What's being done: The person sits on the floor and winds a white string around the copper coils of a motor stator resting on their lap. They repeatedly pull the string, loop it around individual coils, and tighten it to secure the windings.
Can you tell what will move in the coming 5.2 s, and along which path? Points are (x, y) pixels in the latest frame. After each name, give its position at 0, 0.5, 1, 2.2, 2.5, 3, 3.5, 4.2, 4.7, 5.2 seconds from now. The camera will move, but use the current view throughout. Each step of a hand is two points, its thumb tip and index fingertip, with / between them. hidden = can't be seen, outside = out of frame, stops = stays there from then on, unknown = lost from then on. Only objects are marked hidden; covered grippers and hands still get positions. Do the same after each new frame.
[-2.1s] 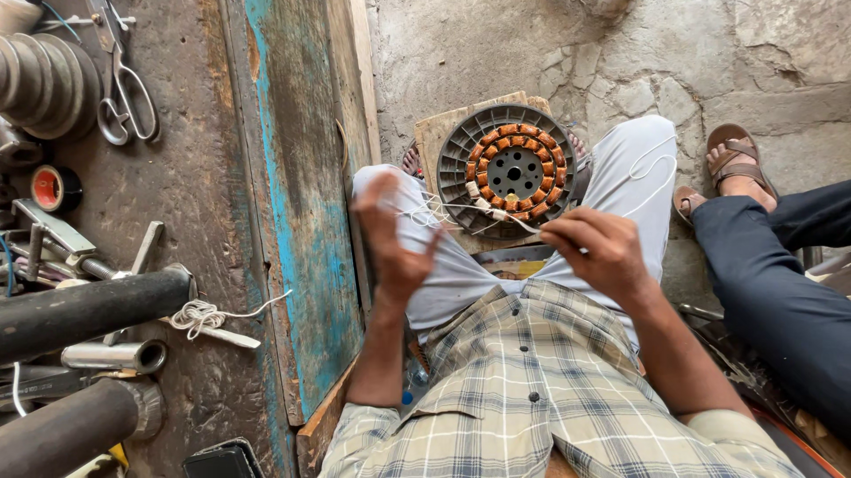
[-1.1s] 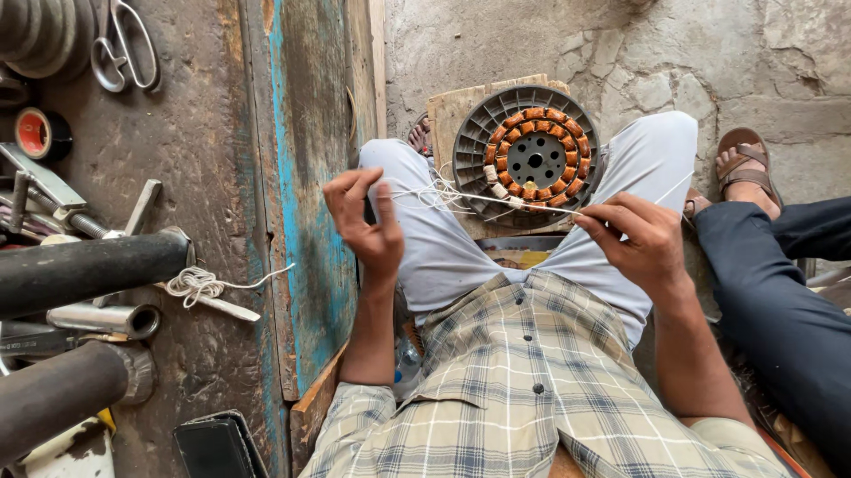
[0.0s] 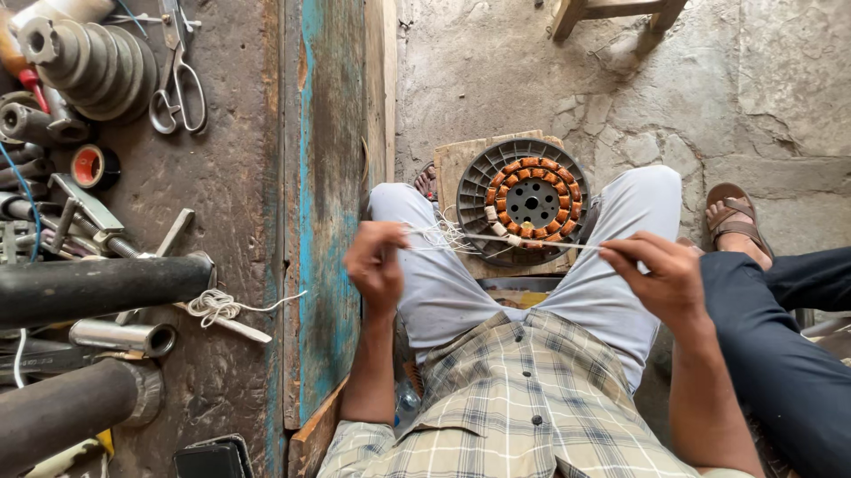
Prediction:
long white string: (459, 236) (449, 235) (422, 229) (428, 233) (431, 230) (429, 231) (429, 231) (425, 231) stops
left hand: (396, 220)/(402, 222) (463, 263)/(467, 266) (521, 287)/(515, 275) (516, 268)/(517, 243) (521, 272)/(523, 257) (521, 265)/(516, 258) (505, 259)/(500, 251) (509, 262)/(499, 255) (514, 268)/(505, 261) (493, 253)/(497, 243)
right hand: (600, 251)/(604, 244) (570, 276)/(572, 264) (547, 283)/(548, 271) (547, 282)/(536, 271) (533, 285)/(530, 269) (546, 261)/(544, 249) (544, 259)/(555, 256) (562, 244)/(574, 243) (554, 247)/(569, 249) (555, 232)/(560, 229)

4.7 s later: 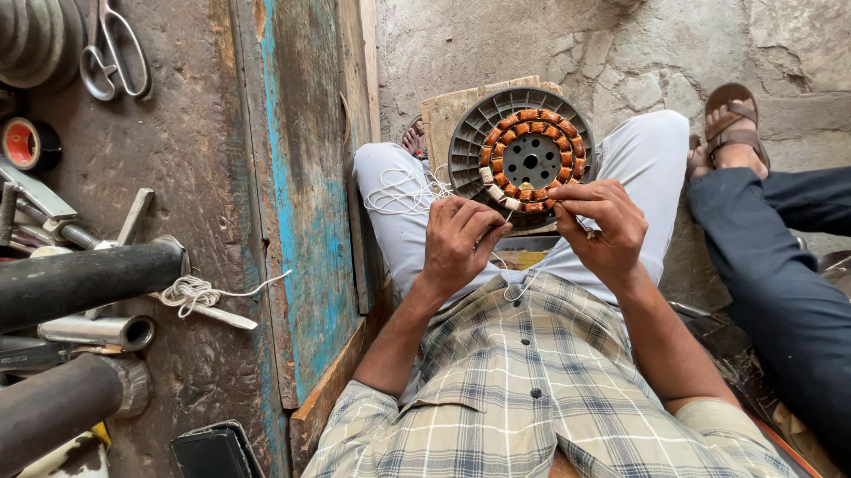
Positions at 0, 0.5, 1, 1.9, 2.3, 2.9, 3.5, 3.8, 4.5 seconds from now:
long white string: (414, 195) (408, 194) (407, 193) (434, 202) (433, 199) (437, 198) (460, 210) (521, 208) (518, 211)
left hand: (509, 229)/(500, 222) (487, 214)/(491, 203) (502, 221)/(504, 214) (547, 303)/(551, 287) (507, 266)/(529, 248) (495, 251)/(514, 251) (523, 261)/(534, 250) (520, 264)/(527, 252) (518, 260)/(527, 248)
right hand: (552, 205)/(569, 207) (552, 188)/(558, 185) (538, 187)/(541, 175) (529, 289)/(524, 266) (682, 218)/(669, 225) (514, 258)/(510, 245) (578, 201)/(591, 142) (774, 132)/(769, 125) (726, 145)/(760, 107)

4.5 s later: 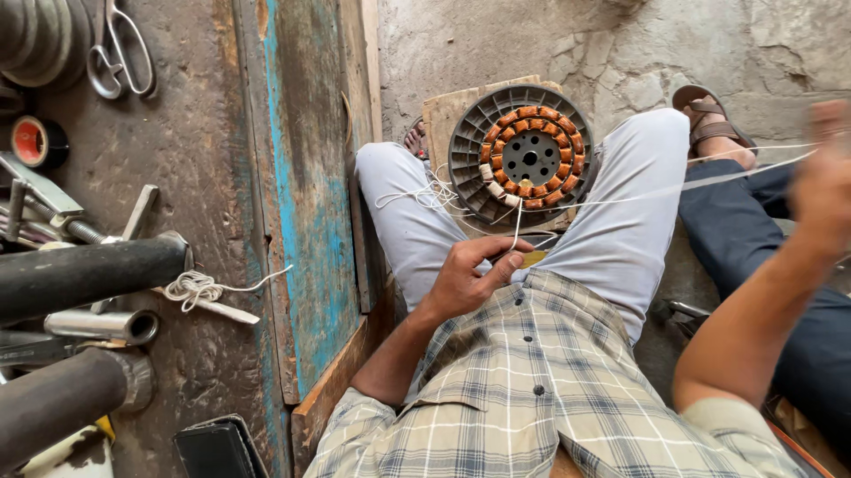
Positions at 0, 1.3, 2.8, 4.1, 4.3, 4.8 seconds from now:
long white string: (519, 210) (533, 210) (556, 209) (527, 221) (524, 207) (521, 220)
left hand: (519, 257)/(528, 246) (520, 259)/(529, 246) (517, 255)/(524, 239) (523, 310)/(538, 283) (519, 301)/(531, 277) (520, 259)/(542, 250)
right hand: (726, 143)/(760, 104) (572, 239)/(566, 222) (684, 165)/(728, 103) (596, 240)/(591, 223) (724, 175)/(744, 151) (508, 250)/(509, 223)

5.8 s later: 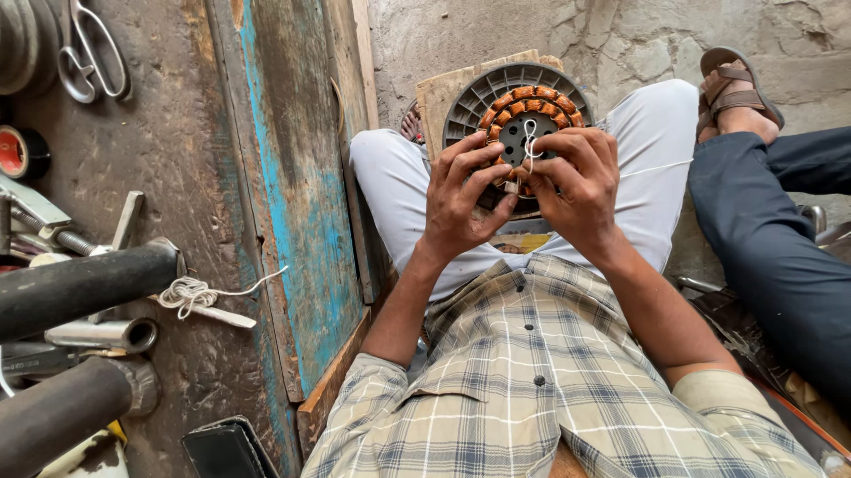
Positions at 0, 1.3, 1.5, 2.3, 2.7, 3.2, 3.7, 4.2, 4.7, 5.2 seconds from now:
long white string: (529, 154) (540, 204) (589, 180) (525, 229) (508, 227) (515, 230) (560, 221) (507, 206) (522, 230) (540, 205)
left hand: (513, 194)/(506, 169) (523, 204)/(520, 189) (526, 202)/(521, 186) (523, 198)/(518, 179) (515, 199)/(513, 184) (528, 249)/(523, 234) (491, 232)/(487, 221) (411, 204)/(441, 212) (527, 274)/(530, 257) (498, 238)/(478, 193)
right hand: (521, 169)/(533, 167) (590, 226)/(584, 214) (765, 159)/(780, 126) (561, 247)/(533, 263) (533, 257)/(520, 274) (522, 300)/(528, 287) (655, 214)/(659, 209) (593, 210)/(595, 202) (543, 264)/(549, 248) (553, 238)/(563, 227)

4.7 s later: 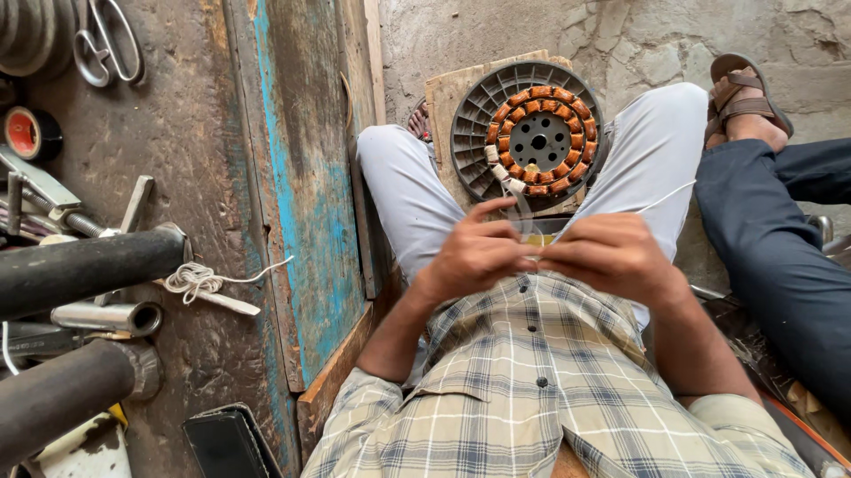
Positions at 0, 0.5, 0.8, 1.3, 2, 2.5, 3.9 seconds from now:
long white string: (528, 228) (546, 204) (474, 185) (502, 195) (462, 180) (453, 183) (413, 184)
left hand: (531, 273)/(535, 256) (503, 236)/(484, 190) (335, 184)/(346, 178) (495, 229)/(492, 224) (357, 175)/(341, 166) (352, 173)/(348, 163) (526, 257)/(523, 226)
right hand: (548, 264)/(554, 247) (559, 237)/(569, 227) (623, 188)/(636, 181) (546, 238)/(557, 225) (622, 188)/(633, 179) (606, 195)/(617, 188) (531, 254)/(542, 240)

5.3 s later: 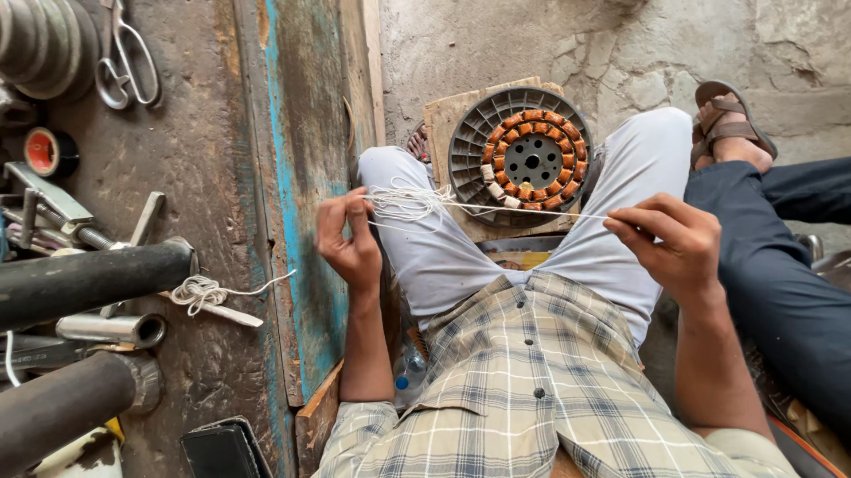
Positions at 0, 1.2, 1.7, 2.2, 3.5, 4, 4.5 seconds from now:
long white string: (432, 202) (412, 200) (407, 200) stops
left hand: (369, 196)/(373, 193) (443, 241)/(446, 236) (533, 314)/(519, 309) (498, 233)/(499, 217) (504, 231)/(500, 221) (504, 230)/(500, 220) (505, 223)/(500, 211)
right hand: (601, 220)/(609, 212) (582, 228)/(585, 214) (636, 186)/(639, 162) (548, 240)/(559, 194) (556, 210)/(569, 212) (554, 201)/(565, 202) (543, 190)/(544, 183)

